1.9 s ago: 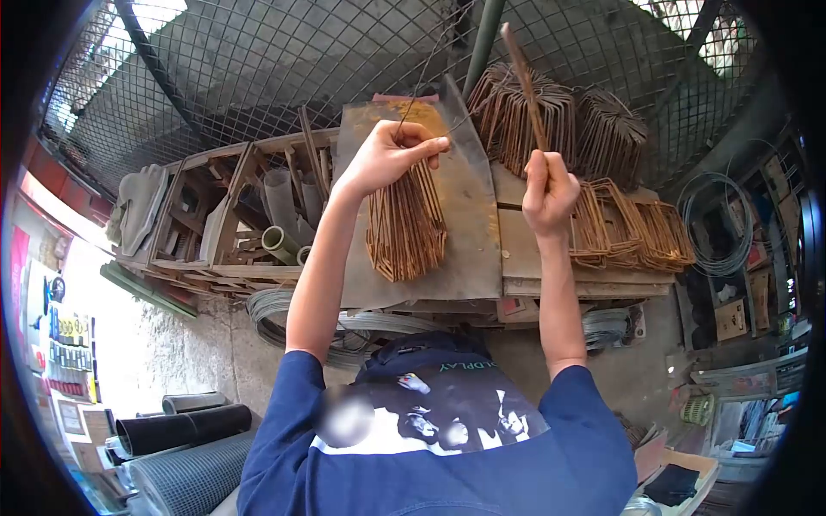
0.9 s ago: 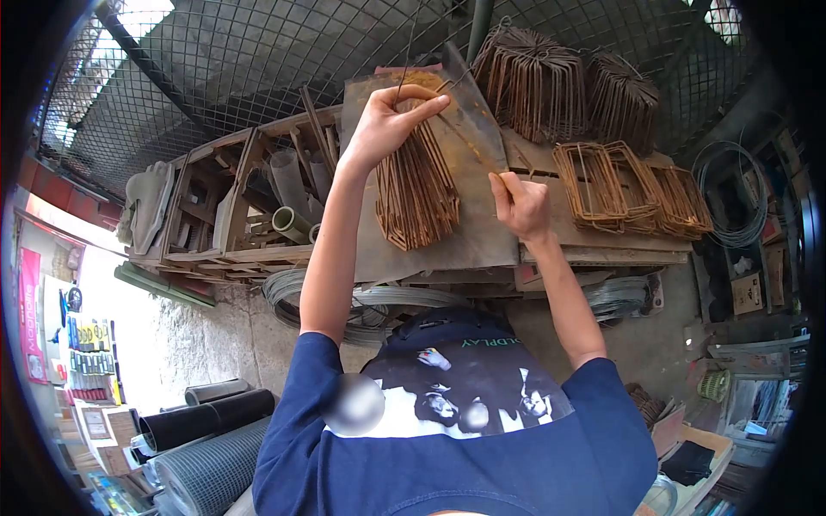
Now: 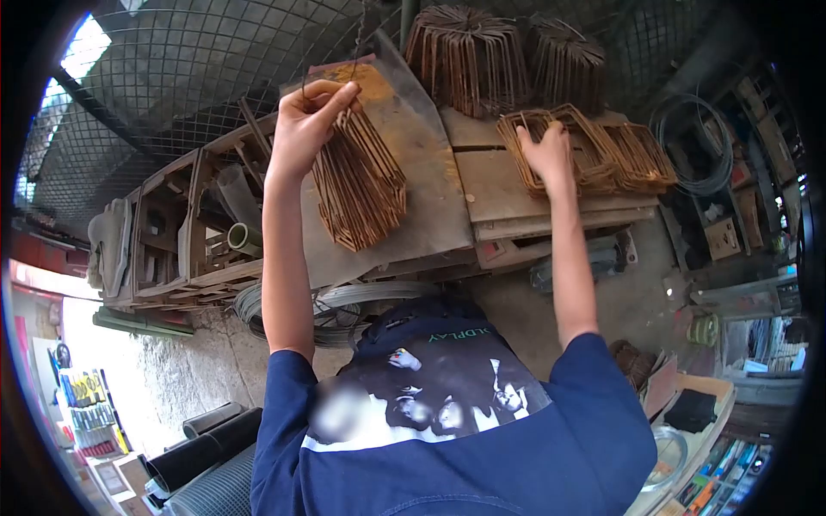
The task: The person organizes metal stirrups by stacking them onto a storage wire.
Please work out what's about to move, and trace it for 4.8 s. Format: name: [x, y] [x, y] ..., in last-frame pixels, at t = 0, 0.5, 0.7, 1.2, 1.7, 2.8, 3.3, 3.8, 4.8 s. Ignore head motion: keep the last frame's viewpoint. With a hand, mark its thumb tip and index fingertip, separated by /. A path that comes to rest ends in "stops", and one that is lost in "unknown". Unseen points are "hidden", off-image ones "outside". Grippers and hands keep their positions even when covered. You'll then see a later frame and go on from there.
bundle of rusty stirrups: [359, 178] [350, 189] [341, 193] [333, 191] [334, 195] [352, 186] stops
twisted storage wire: [330, 71] [325, 81] [312, 82] [310, 85] [310, 83] [325, 78] stops
small stack of rusty stirrups: [536, 152] [521, 156] [515, 156] [502, 154] [470, 160] [479, 157] stops
right hand: [521, 129]/[551, 130] [503, 141]/[523, 148] [500, 142]/[526, 145] [490, 139]/[514, 141] [449, 155]/[469, 151] [473, 171]/[520, 135] [479, 170]/[531, 127] [495, 150]/[541, 131] [524, 116]/[521, 112]

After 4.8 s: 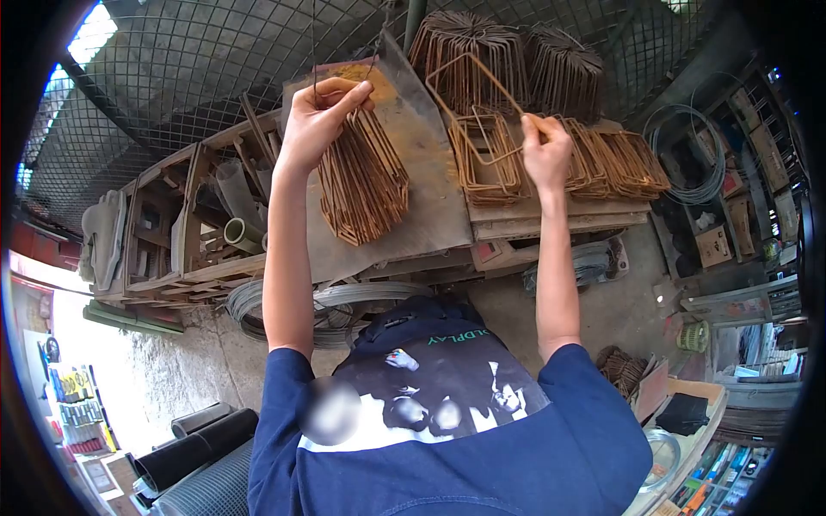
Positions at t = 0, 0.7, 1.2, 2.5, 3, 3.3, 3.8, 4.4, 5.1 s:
twisted storage wire: [341, 72] [327, 69] [326, 68] [344, 73] [343, 75] [341, 77] [337, 77] [347, 98] [341, 106]
rusty rectangular stirrup: [478, 107] [458, 51] [415, 92] [411, 139] [387, 153] hidden hidden hidden hidden
left hand: [365, 84]/[369, 93] [371, 89]/[372, 98] [372, 90]/[370, 93] [368, 87]/[370, 89] [374, 92]/[377, 95] [375, 92]/[378, 96] [377, 94]/[380, 97] [294, 73]/[324, 107] [264, 97]/[302, 127]
right hand: [527, 119]/[524, 115] [504, 89]/[489, 81] [478, 112]/[467, 108] [449, 154]/[447, 155] [370, 174]/[400, 108] [373, 166]/[405, 100] [377, 166]/[400, 100] [360, 46]/[353, 69] [361, 53]/[353, 73]

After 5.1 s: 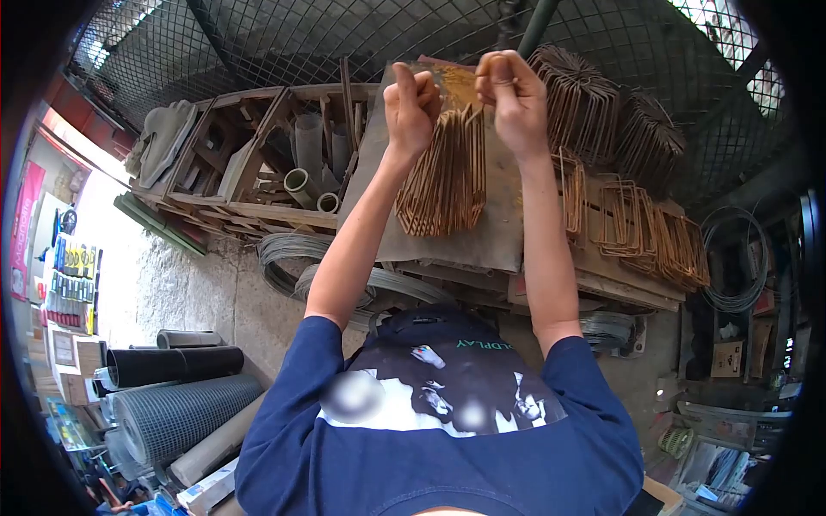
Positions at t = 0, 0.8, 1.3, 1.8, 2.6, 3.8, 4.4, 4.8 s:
bundle of rusty stirrups: [443, 174] [437, 182] [429, 171] [435, 174] [434, 173] [427, 166] [413, 164] [411, 182]
twisted storage wire: [454, 103] [451, 112] [442, 100] [450, 101] [453, 96] [421, 93] [451, 96] [442, 102]
left hand: [388, 67]/[409, 108] [377, 41]/[401, 86] [366, 35]/[389, 80] [361, 60]/[385, 96] [362, 37]/[383, 83] outside/[382, 19] outside/[399, 29] outside/[441, 26]
right hand: [489, 63]/[475, 78] [500, 45]/[480, 61] [474, 31]/[460, 49] [482, 7]/[464, 26] outside/[478, 20] outside [495, 0]/[474, 19] outside

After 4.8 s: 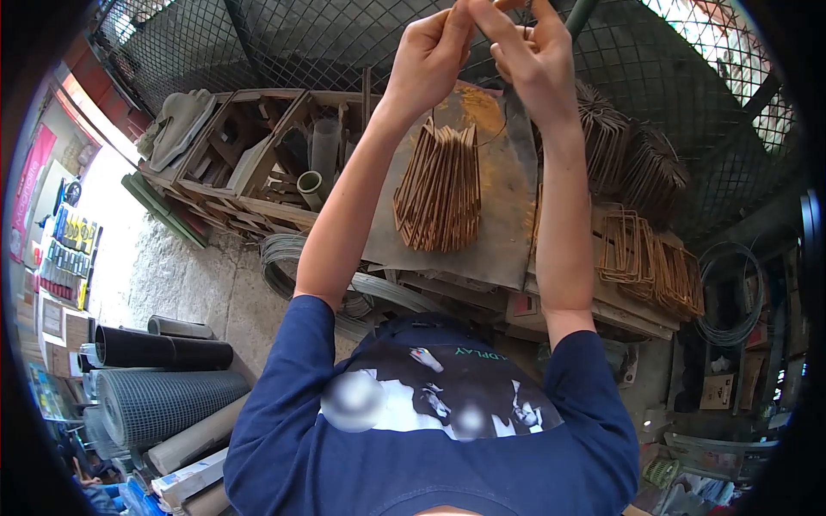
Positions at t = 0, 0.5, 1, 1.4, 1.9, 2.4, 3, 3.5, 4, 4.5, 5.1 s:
bundle of rusty stirrups: [439, 188] [434, 185] [441, 189] [445, 188] [451, 190] [451, 190] [459, 197] [453, 194] [456, 188] [451, 189] [449, 192]
twisted storage wire: [475, 119] [470, 112] [473, 87] [482, 81] [510, 102] [518, 116] [501, 90] [476, 91] [467, 92] [478, 86] [511, 68]
rusty rectangular stirrup: hidden hidden hidden hidden hidden hidden hidden [574, 204] [574, 215] [620, 167] [625, 70]
left hand: [470, 10]/[479, 48] [460, 46]/[469, 61] [491, 132]/[492, 125] [485, 130]/[486, 124] [460, 82]/[491, 128] [438, 85]/[495, 136] [500, 146]/[496, 145] [491, 127]/[486, 134] [486, 123]/[484, 128] [491, 130]/[484, 134] [494, 145]/[484, 135]
right hand: [494, 5]/[499, 12] outside/[462, 28] outside/[471, 30] [547, 11]/[527, 34] [670, 73]/[590, 69] [664, 58]/[618, 89] [612, 4]/[584, 46] [539, 222]/[582, 216] [565, 219]/[600, 225] [603, 194]/[635, 176] [622, 92]/[642, 70]

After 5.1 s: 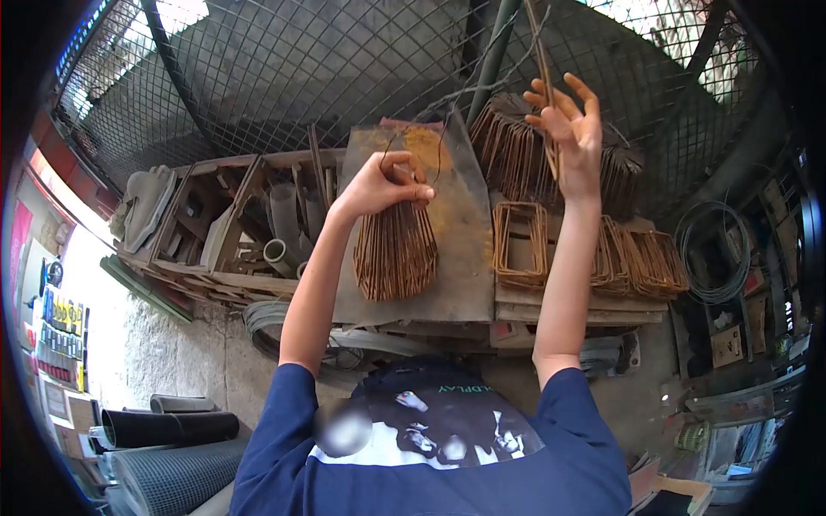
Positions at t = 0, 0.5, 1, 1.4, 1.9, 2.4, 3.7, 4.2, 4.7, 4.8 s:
twisted storage wire: [432, 111] [435, 105] [427, 117] [414, 127] [414, 133] [412, 141] [402, 134] [404, 138] [403, 142] [407, 136]
rusty rectangular stirrup: [545, 84] [487, 122] [451, 193] [444, 200] [446, 214] [432, 227] hidden hidden hidden hidden
left hand: [430, 193]/[418, 186] [431, 196]/[416, 188] [429, 193]/[421, 170] [426, 190]/[417, 155] [427, 177]/[425, 171] [426, 175]/[427, 187] [416, 165]/[418, 181] [420, 168]/[421, 183] stops
right hand: [542, 111]/[564, 76] [511, 165]/[530, 107] [450, 235]/[473, 177] [442, 240]/[473, 183] [439, 253]/[470, 197] [420, 254]/[449, 187] [488, 265]/[529, 227] [496, 255]/[543, 224] [496, 240]/[543, 210] [500, 235]/[550, 213]

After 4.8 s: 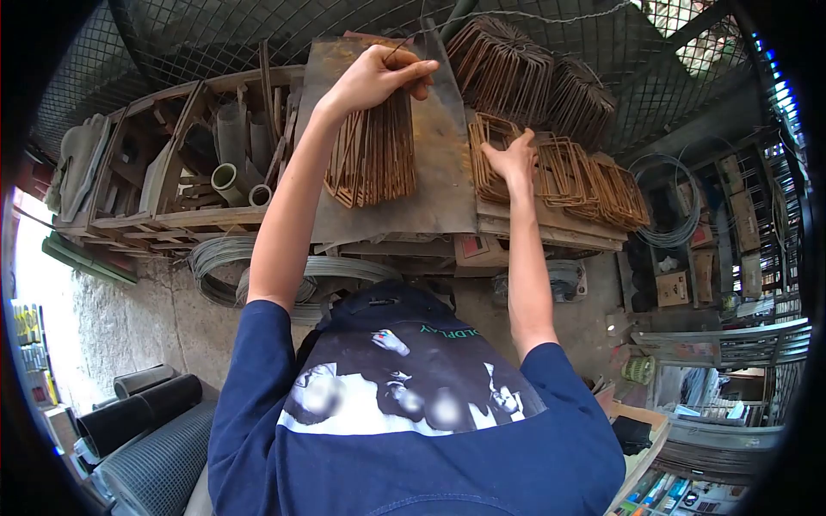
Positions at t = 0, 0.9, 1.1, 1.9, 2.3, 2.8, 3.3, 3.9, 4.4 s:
bundle of rusty stirrups: [372, 150] [380, 145] [387, 145] [390, 146] [399, 145] [396, 145] [399, 143] [408, 146] [378, 154]
twisted storage wire: [418, 31] [441, 26] [441, 26] [429, 23] [440, 24] [440, 36] [425, 31] [427, 42] [398, 45]
rusty rectangular stirrup: [503, 150] [571, 19] outside [453, 86] [450, 104] [448, 108] [430, 131] [427, 136] hidden
left hand: [434, 68]/[425, 82] [438, 83]/[420, 92] [438, 85]/[419, 95] [429, 81]/[410, 49] [426, 71]/[418, 46] [424, 76]/[415, 83] [423, 64]/[421, 85] [431, 73]/[430, 86] [419, 75]/[415, 90]
right hand: [482, 148]/[532, 132] [596, 42]/[591, 17] [579, 4]/outside [471, 119]/[481, 64] [455, 142]/[478, 84] [444, 149]/[473, 91] [424, 166]/[452, 111] [415, 173]/[445, 117] [391, 169]/[398, 110]

